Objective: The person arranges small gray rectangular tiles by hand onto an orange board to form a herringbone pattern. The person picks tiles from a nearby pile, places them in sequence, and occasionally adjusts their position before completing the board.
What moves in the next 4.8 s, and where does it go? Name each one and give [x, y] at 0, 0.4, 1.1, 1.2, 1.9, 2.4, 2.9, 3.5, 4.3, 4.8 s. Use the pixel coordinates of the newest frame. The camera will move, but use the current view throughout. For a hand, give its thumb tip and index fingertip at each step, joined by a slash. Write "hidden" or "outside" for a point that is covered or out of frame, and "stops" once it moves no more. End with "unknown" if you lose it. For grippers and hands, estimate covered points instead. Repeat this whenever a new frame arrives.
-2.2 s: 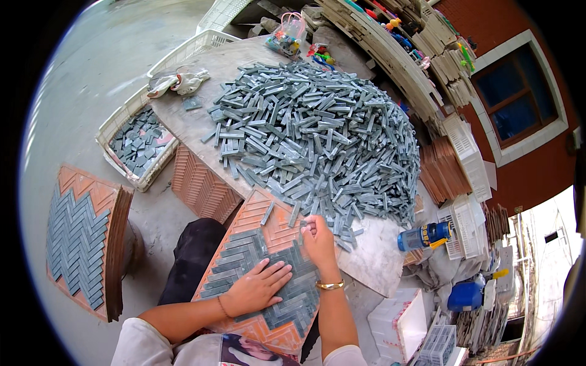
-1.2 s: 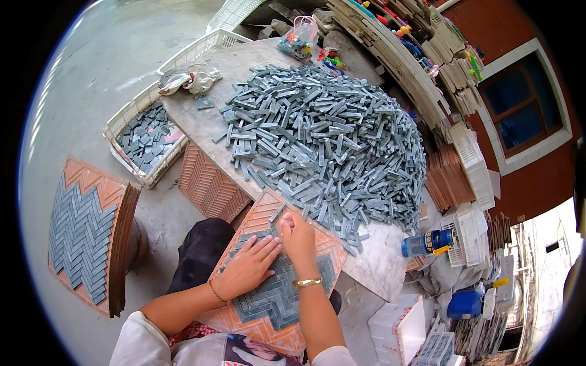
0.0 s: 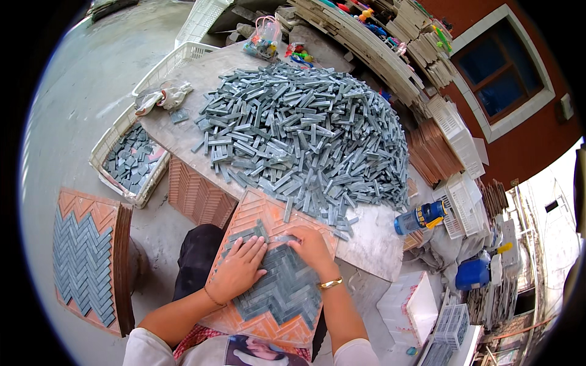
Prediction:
small gray rectangular tile: [287, 239] [275, 245] [276, 244] [278, 242] hidden hidden hidden hidden hidden hidden
small gray rectangular tile: [288, 210] [288, 210] [288, 210] [288, 210] [304, 214] [291, 228] [290, 235] hidden hidden hidden
small gray rectangular tile: hidden hidden hidden hidden hidden hidden hidden [316, 221] [277, 236] hidden
right hand: [289, 243]/[288, 234] [285, 244]/[281, 238] [282, 237]/[280, 234] [294, 224]/[293, 221] [295, 218]/[298, 215] [294, 234]/[295, 225] [287, 237]/[288, 229] [313, 222]/[311, 216] [286, 236]/[287, 227] [311, 184]/[314, 175]

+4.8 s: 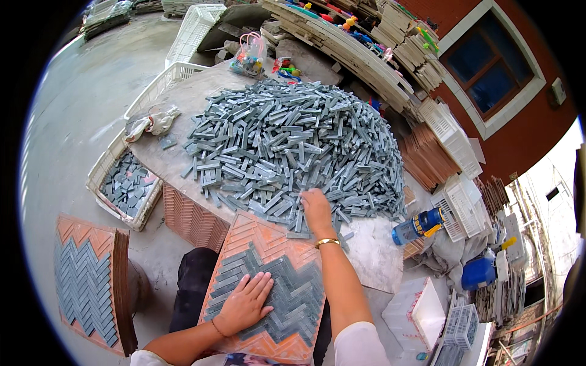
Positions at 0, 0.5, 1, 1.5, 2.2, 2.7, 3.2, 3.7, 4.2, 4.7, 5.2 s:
small gray rectangular tile: [303, 199] [279, 256] [276, 256] hidden hidden hidden hidden hidden hidden hidden hidden
small gray rectangular tile: hidden hidden hidden hidden hidden [295, 205] [247, 244] [242, 251] [248, 249] [248, 249] hidden
right hand: [301, 202]/[303, 193] [286, 249]/[286, 247] [279, 252]/[282, 250] [284, 225]/[283, 219] [294, 216]/[298, 213] [284, 208]/[289, 201] [257, 239]/[254, 236] [246, 247]/[246, 243] [278, 198]/[280, 190] [269, 207]/[273, 199] [242, 196]/[243, 186]

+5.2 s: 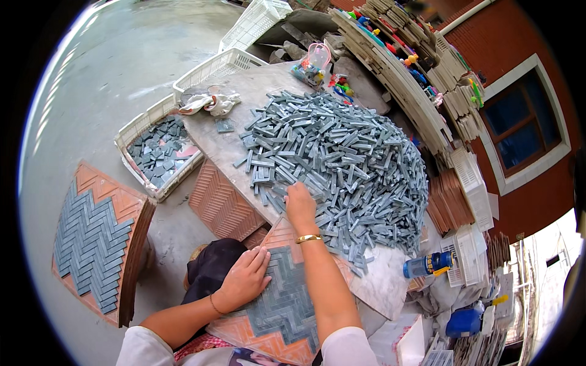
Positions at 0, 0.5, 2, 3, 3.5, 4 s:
small gray rectangular tile: [287, 192] [277, 245] hidden hidden hidden hidden
left hand: [269, 280]/[268, 254] [268, 280]/[268, 254] [265, 275]/[269, 245] [268, 239]/[277, 232] [267, 244]/[266, 240] [273, 276]/[276, 242]
right hand: [285, 199]/[288, 190] [287, 245]/[284, 241] [327, 287]/[327, 281] [332, 311]/[332, 308] [334, 309]/[334, 305] [339, 307]/[337, 304]

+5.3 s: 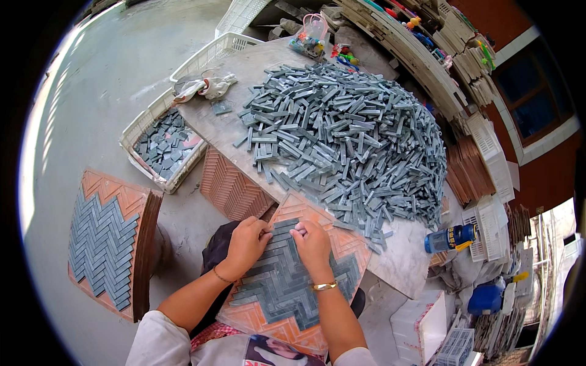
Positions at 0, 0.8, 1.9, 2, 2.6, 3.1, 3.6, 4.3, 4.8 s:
small gray rectangular tile: hidden hidden hidden hidden hidden hidden [311, 310] [305, 300] [330, 306]
left hand: [269, 235]/[268, 228] [296, 258]/[298, 221] [306, 333]/[321, 305] [307, 341]/[324, 318] [295, 319]/[311, 305] [270, 320]/[284, 311] [271, 324]/[285, 314] stops
right hand: [292, 231]/[298, 230] [334, 237]/[332, 235] [356, 304]/[355, 302] [350, 306]/[350, 303] [323, 311]/[325, 304] [324, 309]/[323, 307] [309, 312]/[318, 309] [302, 305]/[306, 294] [326, 309]/[333, 303]

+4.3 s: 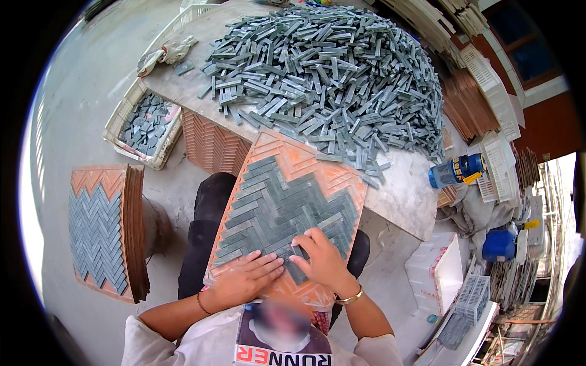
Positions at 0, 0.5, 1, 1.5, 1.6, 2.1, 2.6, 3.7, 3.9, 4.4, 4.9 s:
small gray rectangular tile: [298, 251] [327, 255] [297, 249] hidden hidden hidden hidden hidden hidden hidden hidden
left hand: [267, 283]/[281, 270] [266, 284]/[282, 269] [266, 284]/[282, 270] [193, 228]/[195, 208] [203, 237]/[200, 216] [228, 246]/[230, 236] [244, 239]/[234, 201] [297, 268]/[316, 242] [297, 267]/[317, 243] [303, 276]/[317, 243] [305, 279]/[322, 252]
right hand: [295, 257]/[298, 244] [323, 258]/[329, 251] [295, 254]/[297, 241] [293, 254]/[296, 250] [294, 255]/[298, 251] [342, 256]/[344, 256] [339, 257]/[343, 256] [343, 253]/[347, 252] [345, 253]/[348, 253] [330, 275]/[335, 273] [327, 271]/[335, 273]

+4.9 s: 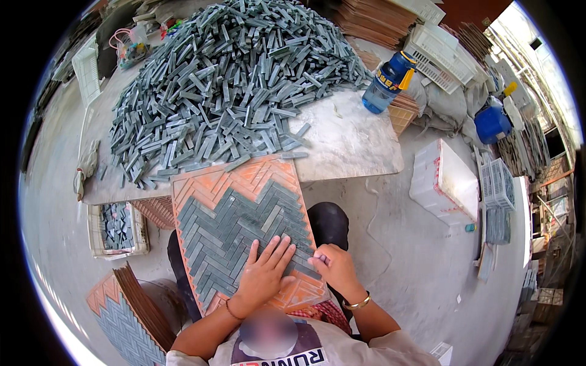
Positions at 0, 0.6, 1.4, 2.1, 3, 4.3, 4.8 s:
orange board with gray herringbone tiles: [245, 236] [245, 236] [245, 236] [252, 235] [258, 232] [253, 225] [249, 225]
empty orange herringbone board: [156, 211] [156, 211] [156, 211] [156, 211] [167, 209] [108, 240] [62, 280]
left hand: [293, 279]/[292, 247] [307, 255]/[301, 220] [242, 251]/[227, 219] [222, 289]/[204, 261] [177, 203]/[176, 194] [96, 234]/[98, 236] [108, 362]/[82, 324]
right hand: [310, 260]/[318, 258] [313, 259]/[319, 256] [288, 244]/[288, 216] [322, 221]/[323, 205] [252, 182]/[241, 165] [306, 199]/[301, 198] [154, 282]/[138, 256]

